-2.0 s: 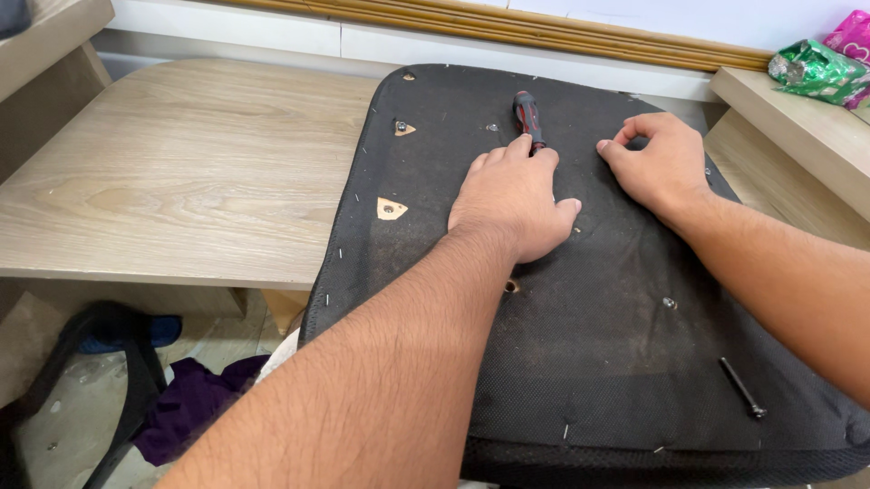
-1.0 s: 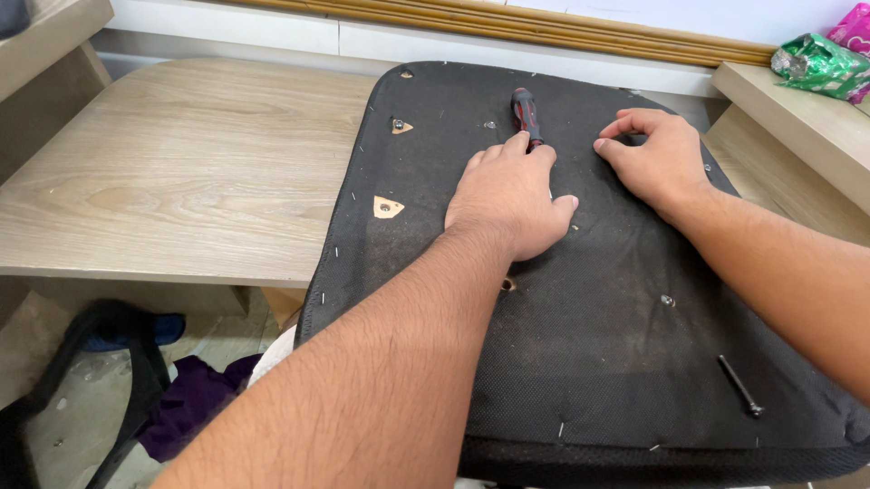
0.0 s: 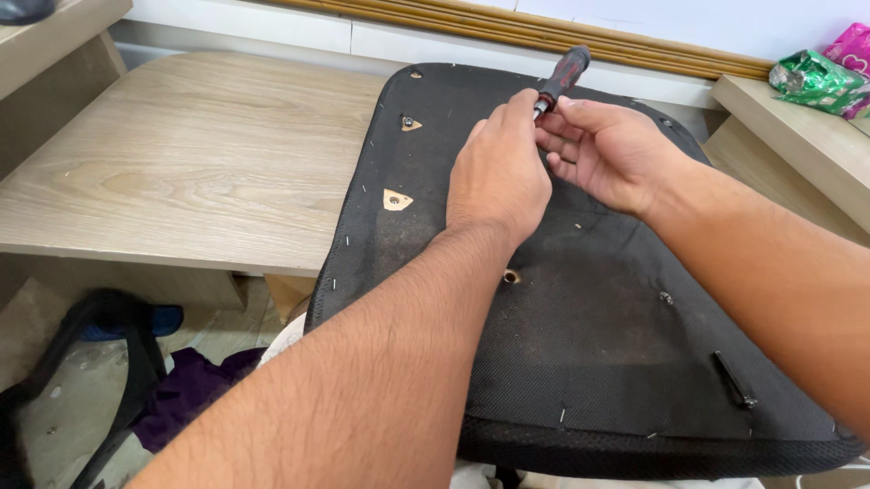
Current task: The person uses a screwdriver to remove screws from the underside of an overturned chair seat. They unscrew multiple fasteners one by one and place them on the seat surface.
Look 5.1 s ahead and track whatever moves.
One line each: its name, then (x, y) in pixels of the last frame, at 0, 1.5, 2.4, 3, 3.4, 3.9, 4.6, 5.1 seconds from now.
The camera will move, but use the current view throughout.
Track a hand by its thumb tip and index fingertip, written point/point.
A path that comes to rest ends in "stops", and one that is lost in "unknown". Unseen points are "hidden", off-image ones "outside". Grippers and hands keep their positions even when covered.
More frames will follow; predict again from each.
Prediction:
red and black screwdriver: (546, 99) (668, 70) (673, 78) (673, 79) (672, 81) (674, 79) (824, 132) (795, 116)
left hand: (528, 139)/(530, 98) (567, 173)/(525, 141) (569, 162)/(534, 152) (564, 165)/(532, 152) (561, 169)/(535, 152) (557, 173)/(535, 151) stops
right hand: (562, 94)/(536, 111) (644, 87)/(650, 76) (626, 110)/(628, 114) (630, 110)/(623, 113) (630, 109)/(629, 112) (630, 109)/(629, 112) (766, 142)/(761, 141) (738, 137)/(742, 146)

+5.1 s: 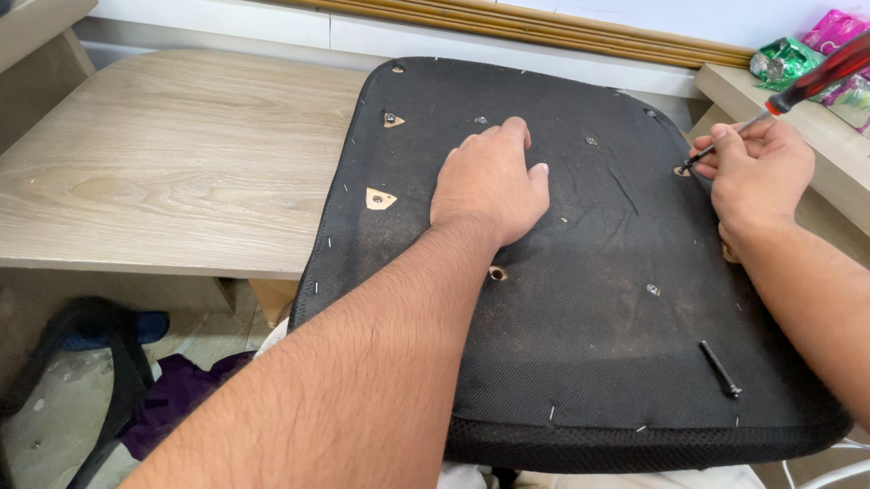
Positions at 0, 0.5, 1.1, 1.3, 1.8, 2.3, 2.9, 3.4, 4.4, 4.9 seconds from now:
red and black screwdriver: (779, 105) (772, 98) (760, 92) (772, 98) (778, 103) (762, 94) (757, 92) (775, 110) (757, 94) (769, 104)
right hand: (723, 127)/(727, 136) (717, 125)/(706, 131) (716, 122)/(714, 130) (720, 127)/(720, 132) (723, 126)/(709, 135) (717, 127)/(704, 132) (717, 128)/(715, 127) (727, 124)/(708, 122) (719, 123)/(706, 127) (721, 123)/(713, 133)

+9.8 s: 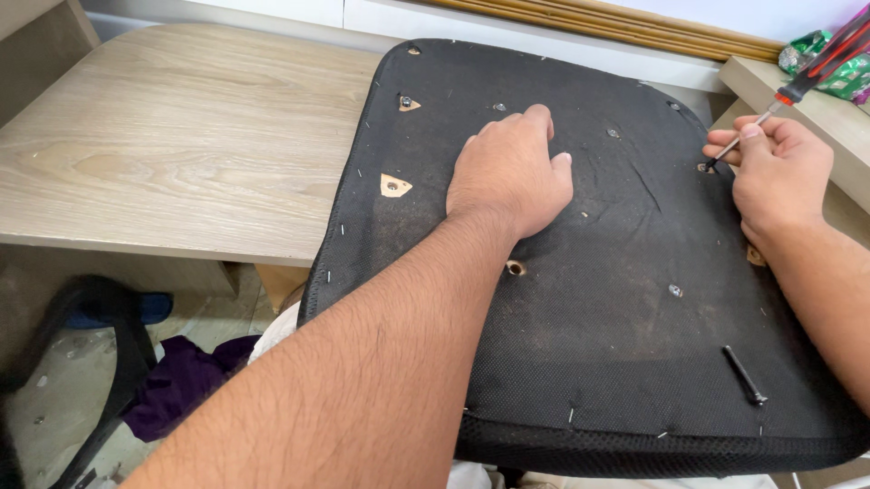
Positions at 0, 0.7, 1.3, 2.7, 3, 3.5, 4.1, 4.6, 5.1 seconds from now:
red and black screwdriver: (788, 94) (791, 101) (797, 104) (804, 122) (752, 111) (601, 83) (492, 76) (471, 69) (472, 59)
left hand: (562, 156)/(540, 134) (562, 157)/(541, 135) (561, 157)/(540, 136) (479, 149)/(408, 92) (467, 151)/(391, 85) (468, 162)/(387, 85) (463, 160)/(396, 100) (459, 156)/(397, 97) (457, 151)/(399, 98)
right hand: (750, 125)/(737, 126) (746, 127)/(738, 131) (751, 125)/(740, 124) (750, 129)/(766, 113) (699, 117)/(701, 106) (563, 90)/(541, 95) (451, 81)/(436, 79) (430, 76)/(415, 79) (428, 73)/(414, 80)

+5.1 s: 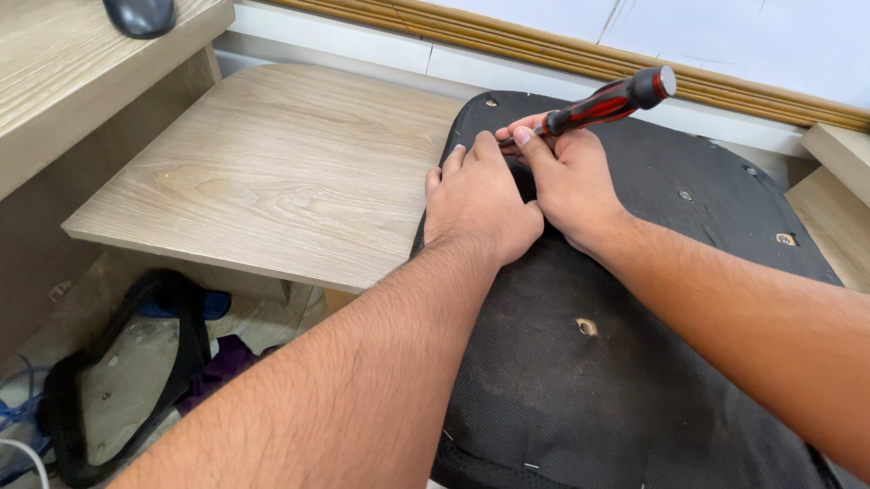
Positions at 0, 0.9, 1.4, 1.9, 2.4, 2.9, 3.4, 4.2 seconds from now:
red and black screwdriver: (561, 121) (523, 73) (517, 74) (518, 79) (513, 81) (524, 83) stops
left hand: (538, 203)/(487, 149) (523, 199)/(492, 152) (520, 201)/(489, 153) (522, 203)/(492, 158) stops
right hand: (519, 130)/(503, 135) (492, 105)/(493, 125) (490, 107)/(486, 112) (492, 110)/(496, 122) (493, 110)/(490, 113) (498, 108)/(494, 112) (498, 115)/(500, 121) (494, 113)/(492, 129)

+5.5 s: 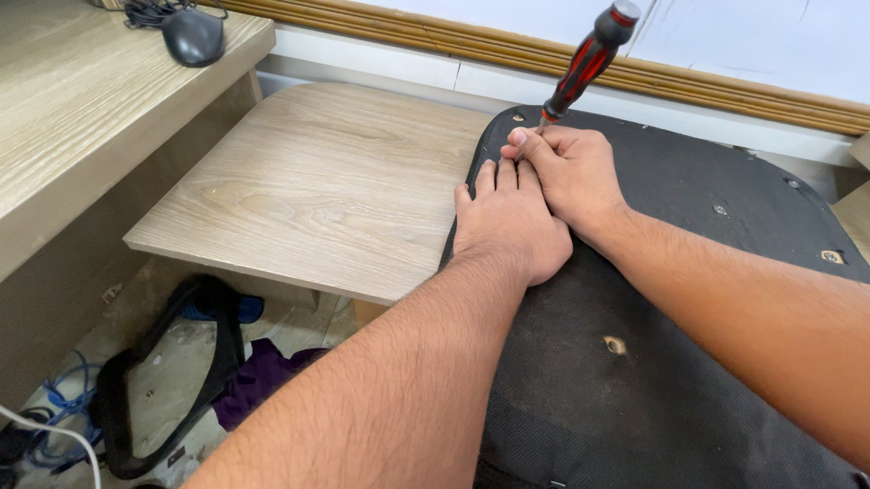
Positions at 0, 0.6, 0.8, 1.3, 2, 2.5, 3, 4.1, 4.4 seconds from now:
red and black screwdriver: (556, 105) (566, 97) (569, 96) (562, 93) (550, 93) (556, 93) (554, 92) outside outside
left hand: (553, 213)/(520, 151) (552, 214)/(521, 160) (552, 213)/(520, 163) (553, 215)/(521, 167) (552, 211)/(521, 170) (553, 214)/(522, 170) (556, 211)/(520, 169) (565, 214)/(527, 173) (568, 212)/(535, 178)
right hand: (520, 135)/(512, 153) (522, 131)/(522, 151) (526, 124)/(521, 132) (526, 124)/(522, 133) (519, 128)/(518, 141) (525, 127)/(523, 146) (522, 121)/(516, 140) (839, 153)/(818, 149) (837, 190)/(827, 191)

